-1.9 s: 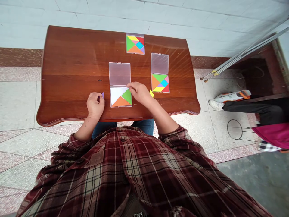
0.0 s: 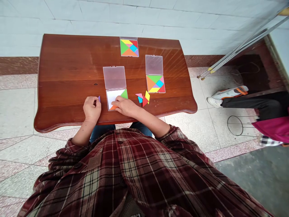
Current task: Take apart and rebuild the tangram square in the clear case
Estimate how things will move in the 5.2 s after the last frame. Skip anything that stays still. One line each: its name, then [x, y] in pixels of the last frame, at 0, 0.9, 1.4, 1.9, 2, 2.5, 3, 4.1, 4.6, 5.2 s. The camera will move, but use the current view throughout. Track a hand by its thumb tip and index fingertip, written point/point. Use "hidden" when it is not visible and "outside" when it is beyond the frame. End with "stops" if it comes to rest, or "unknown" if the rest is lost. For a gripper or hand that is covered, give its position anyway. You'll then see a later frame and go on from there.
right hand: [117, 108]/[113, 106] [131, 103]/[128, 100] [121, 107]/[119, 99] [117, 109]/[117, 99] [117, 109]/[117, 99] [147, 100]/[147, 96] [144, 103]/[146, 96] [148, 97]/[148, 97] [146, 99]/[147, 97] [145, 97]/[148, 97]

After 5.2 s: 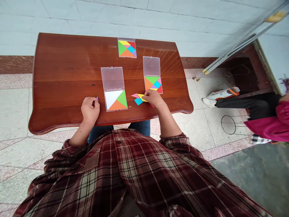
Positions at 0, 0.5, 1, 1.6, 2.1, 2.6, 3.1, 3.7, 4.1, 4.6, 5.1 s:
yellow parallelogram tangram piece: [142, 97] [163, 78] [115, 97] [109, 102] [110, 101] [108, 98] [109, 101] [109, 104] stops
right hand: [143, 98]/[146, 97] [163, 77]/[162, 80] [115, 96]/[118, 92] [111, 101]/[111, 97] [113, 100]/[111, 95] [110, 100]/[106, 97] [113, 98]/[107, 95] [113, 101]/[109, 100] [112, 102]/[108, 99] [115, 99]/[110, 100] [116, 97]/[111, 95]

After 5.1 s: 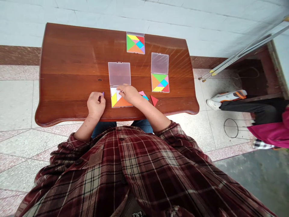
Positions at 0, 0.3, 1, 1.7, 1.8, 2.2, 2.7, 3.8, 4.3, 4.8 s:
red triangle tangram piece: [154, 101] [154, 101] [154, 101] [154, 101] [154, 101] hidden hidden [154, 94] [114, 87] [113, 83]
blue square tangram piece: [146, 98] [146, 98] [145, 98] [146, 103] [146, 102] [147, 102] [155, 96] [143, 102] stops
right hand: [122, 93]/[117, 91] [153, 91]/[149, 89] [142, 101]/[146, 96] [144, 106]/[146, 104] [144, 106]/[146, 105] [145, 105]/[147, 103] [152, 99]/[154, 97] [151, 98]/[152, 97] [118, 87]/[118, 87] [116, 85]/[120, 85]

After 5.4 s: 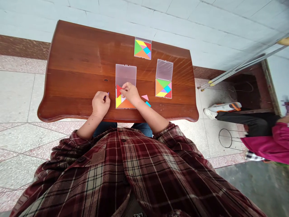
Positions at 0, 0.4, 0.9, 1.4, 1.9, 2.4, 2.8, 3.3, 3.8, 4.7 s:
red triangle tangram piece: [119, 91] [118, 92] [134, 79] [126, 90] [127, 91] [125, 88] stops
right hand: [120, 91]/[123, 90] [116, 91]/[122, 91] [135, 80]/[139, 79] [131, 91]/[130, 92] [131, 91]/[129, 94] [130, 88]/[130, 88] [129, 91]/[127, 94] [128, 92]/[126, 95] [128, 89]/[130, 88] [129, 89]/[127, 93]

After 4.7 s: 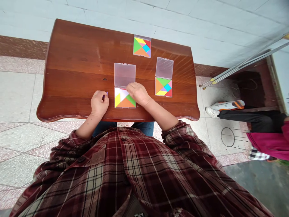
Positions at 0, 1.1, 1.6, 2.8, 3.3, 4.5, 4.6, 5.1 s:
blue square tangram piece: [147, 104] [147, 104] [147, 104] [147, 104] [147, 104] [122, 96] stops
right hand: [128, 88]/[126, 93] [124, 93]/[124, 92] [127, 92]/[126, 92] [148, 101]/[146, 99] [145, 107]/[146, 101] [126, 98]/[123, 94] [126, 98]/[122, 94] [128, 94]/[122, 92]

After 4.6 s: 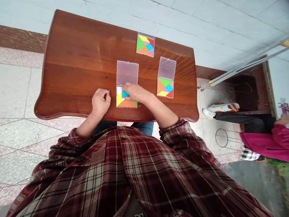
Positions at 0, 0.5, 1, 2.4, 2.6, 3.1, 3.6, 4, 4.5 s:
blue square tangram piece: [125, 95] [125, 93] [125, 93] [125, 92] [124, 92] [125, 91] [123, 92] [125, 90] [134, 91]
right hand: [127, 97]/[124, 93] [130, 93]/[124, 91] [129, 97]/[125, 92] [128, 95]/[125, 92] [127, 95]/[125, 92] [126, 95]/[124, 91] [124, 95]/[123, 91] [126, 93]/[126, 90] [134, 95]/[133, 91]

